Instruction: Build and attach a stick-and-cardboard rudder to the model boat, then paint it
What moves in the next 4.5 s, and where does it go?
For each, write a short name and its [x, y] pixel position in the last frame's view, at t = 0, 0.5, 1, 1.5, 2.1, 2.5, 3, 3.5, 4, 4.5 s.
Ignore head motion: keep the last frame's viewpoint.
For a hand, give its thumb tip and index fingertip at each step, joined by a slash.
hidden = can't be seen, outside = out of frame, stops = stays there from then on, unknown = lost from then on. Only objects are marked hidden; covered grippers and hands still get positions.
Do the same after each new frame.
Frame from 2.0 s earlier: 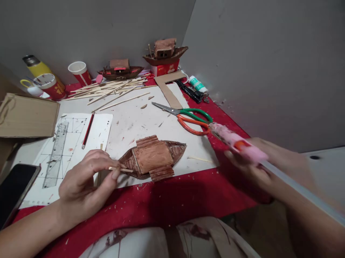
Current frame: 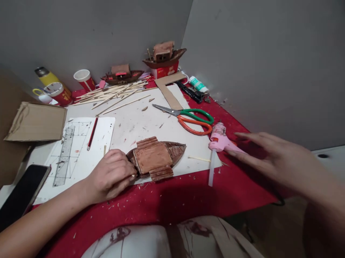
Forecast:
brown model boat: [154, 158] [154, 158] [149, 159] [153, 141] [150, 137] stops
long flat wooden stick: [105, 151] [105, 151] [105, 151] [105, 151] [110, 159] [113, 163] [108, 161] [113, 200] [127, 185] [132, 159]
left hand: [131, 176]/[138, 177] [121, 180]/[123, 160] [130, 182]/[113, 139] [108, 165]/[87, 127] [105, 164]/[107, 164] [103, 169]/[109, 168] [103, 172]/[104, 176] [121, 195]/[120, 198] [123, 193]/[126, 191] [97, 170]/[105, 165]
right hand: [232, 152]/[233, 138] [212, 162]/[205, 142] [172, 167]/[156, 129] [168, 152]/[159, 115] [166, 146]/[156, 112] [186, 140]/[176, 117] [129, 208]/[136, 214] [128, 183]/[144, 192] [132, 176]/[144, 186] [155, 155]/[155, 167]

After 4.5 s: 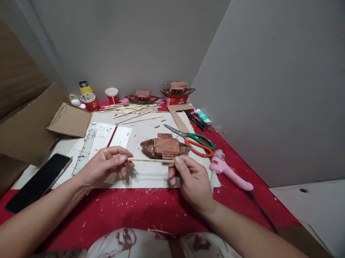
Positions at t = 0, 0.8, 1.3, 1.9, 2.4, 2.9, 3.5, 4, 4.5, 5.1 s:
green and orange scissors: [190, 139] [190, 139] [190, 139] [190, 139] [189, 136] [186, 137] [210, 110] [193, 137] [190, 136] [190, 141]
long flat wooden stick: [151, 161] [148, 192] [152, 201] [149, 189] [139, 183] [119, 159] [115, 107] hidden hidden hidden
left hand: [130, 160]/[131, 160] [151, 183]/[147, 188] [158, 190]/[152, 198] [151, 179]/[148, 183] [145, 170]/[142, 174] [121, 142]/[123, 140] [120, 99]/[118, 94] [73, 78]/[75, 83] [72, 81]/[72, 83] [93, 90]/[92, 89]
right hand: [174, 158]/[170, 170] [157, 174]/[158, 181] [151, 180]/[155, 184] [163, 174]/[169, 187] [199, 143]/[197, 139] [190, 140]/[191, 137] [204, 111]/[205, 111] [192, 153]/[191, 135] [193, 151]/[195, 140] [194, 154]/[199, 146]

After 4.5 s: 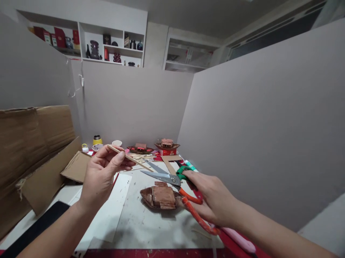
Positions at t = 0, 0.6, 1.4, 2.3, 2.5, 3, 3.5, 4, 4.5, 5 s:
green and orange scissors: [179, 183] [180, 187] [181, 187] [181, 187] [181, 187] [180, 186] [180, 188] [180, 189] stops
long flat wooden stick: [131, 158] [136, 161] [136, 162] [138, 162] [136, 162] [136, 162] [136, 163] [137, 163] [148, 172] [143, 168]
left hand: [125, 152]/[123, 151] [129, 154]/[128, 153] [130, 154]/[130, 155] [132, 155]/[131, 156] [131, 154]/[130, 155] [132, 156]/[131, 156] [132, 157]/[131, 158] [135, 157]/[134, 158] [143, 163]/[140, 166] [137, 158]/[133, 154]
right hand: [182, 194]/[182, 186] [183, 197]/[186, 191] [185, 197]/[187, 191] [185, 197]/[187, 190] [185, 196]/[188, 190] [184, 196]/[191, 193] [184, 200]/[192, 196] [184, 200]/[195, 200] [185, 204]/[194, 203] [186, 204]/[189, 197]

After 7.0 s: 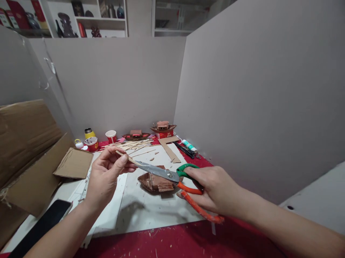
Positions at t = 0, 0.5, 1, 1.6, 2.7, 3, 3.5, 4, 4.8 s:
green and orange scissors: [176, 178] [177, 179] [177, 179] [178, 179] [181, 183] [179, 183] [178, 185] [178, 184] [175, 183]
long flat wooden stick: [134, 162] [137, 163] [139, 166] [141, 166] [155, 180] [152, 175] [150, 175] [153, 179] [154, 178]
left hand: [129, 155]/[124, 154] [131, 157]/[126, 155] [132, 158]/[128, 157] [129, 155]/[130, 151] [138, 165]/[136, 156] [133, 161]/[128, 159] [136, 163]/[132, 161] [135, 162]/[131, 160] [146, 170]/[141, 171]
right hand: [181, 189]/[188, 186] [181, 192]/[191, 189] [182, 191]/[186, 185] [182, 192]/[193, 190] [183, 200]/[189, 191] [182, 199]/[186, 190] [180, 199]/[190, 195] [181, 197]/[186, 191] [178, 196]/[189, 195]

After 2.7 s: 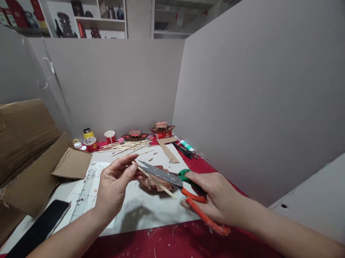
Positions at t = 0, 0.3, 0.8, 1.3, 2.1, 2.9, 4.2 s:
long flat wooden stick: [154, 180] [151, 175] [150, 175] [152, 179] [153, 178] [155, 179] [158, 182]
left hand: [137, 165]/[136, 156] [133, 161]/[128, 159] [135, 163]/[131, 161] [135, 162]/[131, 160] [145, 170]/[140, 171] [146, 172]/[142, 175] [154, 178]/[154, 177]

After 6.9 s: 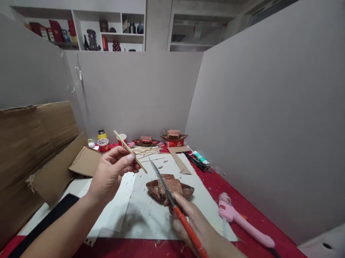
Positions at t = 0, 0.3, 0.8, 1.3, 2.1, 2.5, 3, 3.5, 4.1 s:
long flat wooden stick: [130, 151] [133, 153] [136, 156] stops
left hand: [136, 155]/[132, 155] [139, 156]/[134, 158] [142, 159]/[135, 161] [142, 159]/[135, 160] [143, 159]/[138, 162] stops
right hand: [169, 220]/[167, 210] [168, 222]/[170, 220] [167, 224]/[168, 223] [168, 224]/[169, 221] [168, 220]/[169, 216] [169, 223]/[169, 220] [167, 222]/[168, 217] [171, 224]/[169, 220] [169, 222]/[172, 223]

